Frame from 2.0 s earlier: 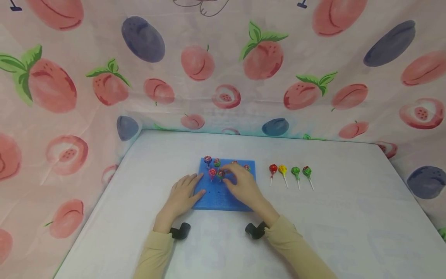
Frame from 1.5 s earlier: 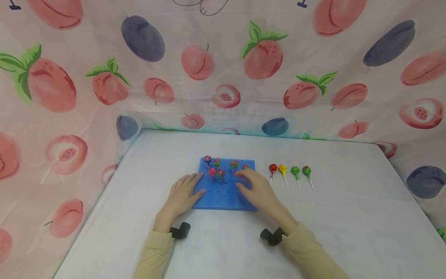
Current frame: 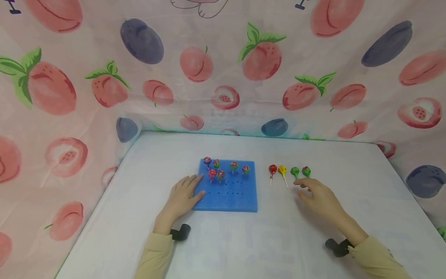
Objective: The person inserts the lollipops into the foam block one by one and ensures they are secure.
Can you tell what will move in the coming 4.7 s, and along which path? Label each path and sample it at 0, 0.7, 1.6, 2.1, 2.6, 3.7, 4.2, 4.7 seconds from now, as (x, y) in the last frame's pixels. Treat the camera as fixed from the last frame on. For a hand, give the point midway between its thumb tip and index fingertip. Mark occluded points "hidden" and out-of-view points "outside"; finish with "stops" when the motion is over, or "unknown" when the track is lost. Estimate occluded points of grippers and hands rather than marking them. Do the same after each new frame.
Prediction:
green lollipop with red label: (306, 171) (306, 171) (307, 171) (308, 171) (311, 172) (308, 172) (297, 171) (281, 172)
right hand: (296, 188) (313, 176) (306, 171) (305, 171) (307, 172) (306, 172) (293, 171) (279, 172)

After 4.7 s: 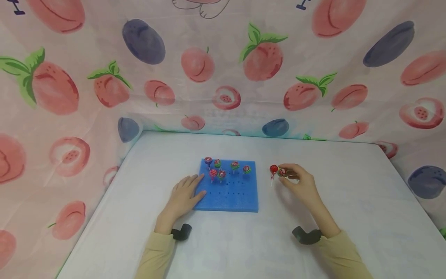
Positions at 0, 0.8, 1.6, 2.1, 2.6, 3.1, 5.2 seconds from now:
green lollipop with red label: (282, 172) (259, 173) (242, 176) (240, 175) (239, 174) (237, 175) (232, 175)
right hand: (280, 172) (257, 172) (240, 175) (238, 175) (236, 174) (234, 175) (244, 174)

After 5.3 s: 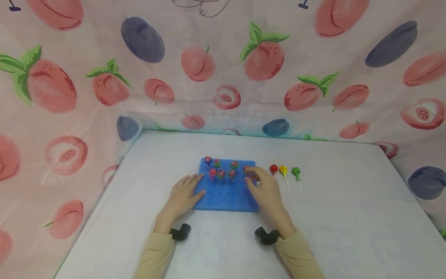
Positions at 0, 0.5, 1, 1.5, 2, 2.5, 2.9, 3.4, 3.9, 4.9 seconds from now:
green lollipop: (295, 171) (295, 171) (295, 171) (295, 171) (295, 171) (296, 172) (296, 171) (297, 172) (293, 170) (285, 168)
right hand: (246, 174) (263, 168) (289, 164) (302, 164) (300, 168) (298, 169) (297, 170) (297, 170) (293, 168) (285, 166)

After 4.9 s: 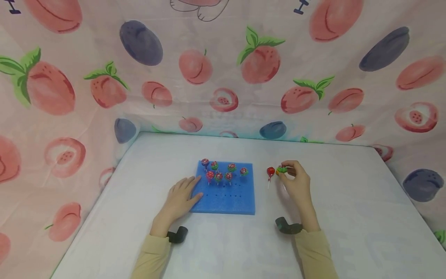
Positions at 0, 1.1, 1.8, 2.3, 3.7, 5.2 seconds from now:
green lollipop: (282, 170) (264, 171) (254, 175) (248, 177) (243, 178) (240, 178)
right hand: (282, 168) (265, 171) (255, 175) (249, 176) (243, 179) (242, 181)

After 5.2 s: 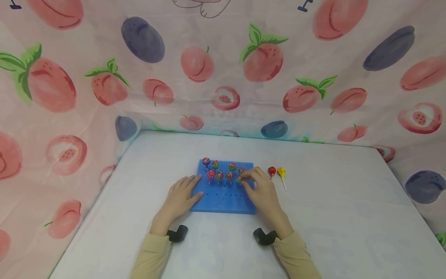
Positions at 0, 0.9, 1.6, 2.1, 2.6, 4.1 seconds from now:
right hand: (243, 180) (247, 178) (262, 173) (277, 171) (287, 167) (280, 171)

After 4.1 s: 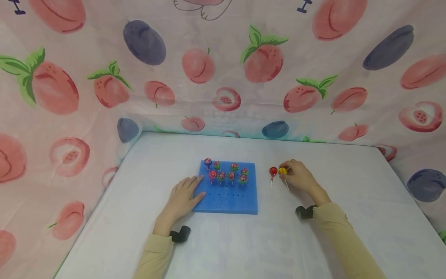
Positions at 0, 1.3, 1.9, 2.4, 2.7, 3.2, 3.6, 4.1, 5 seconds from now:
yellow lollipop: (283, 170) (287, 180) (280, 188) (270, 190) (260, 190) (244, 191) (230, 187) (219, 185) (214, 186)
right hand: (281, 171) (286, 179) (279, 187) (268, 190) (259, 189) (242, 190) (227, 187) (217, 185) (213, 186)

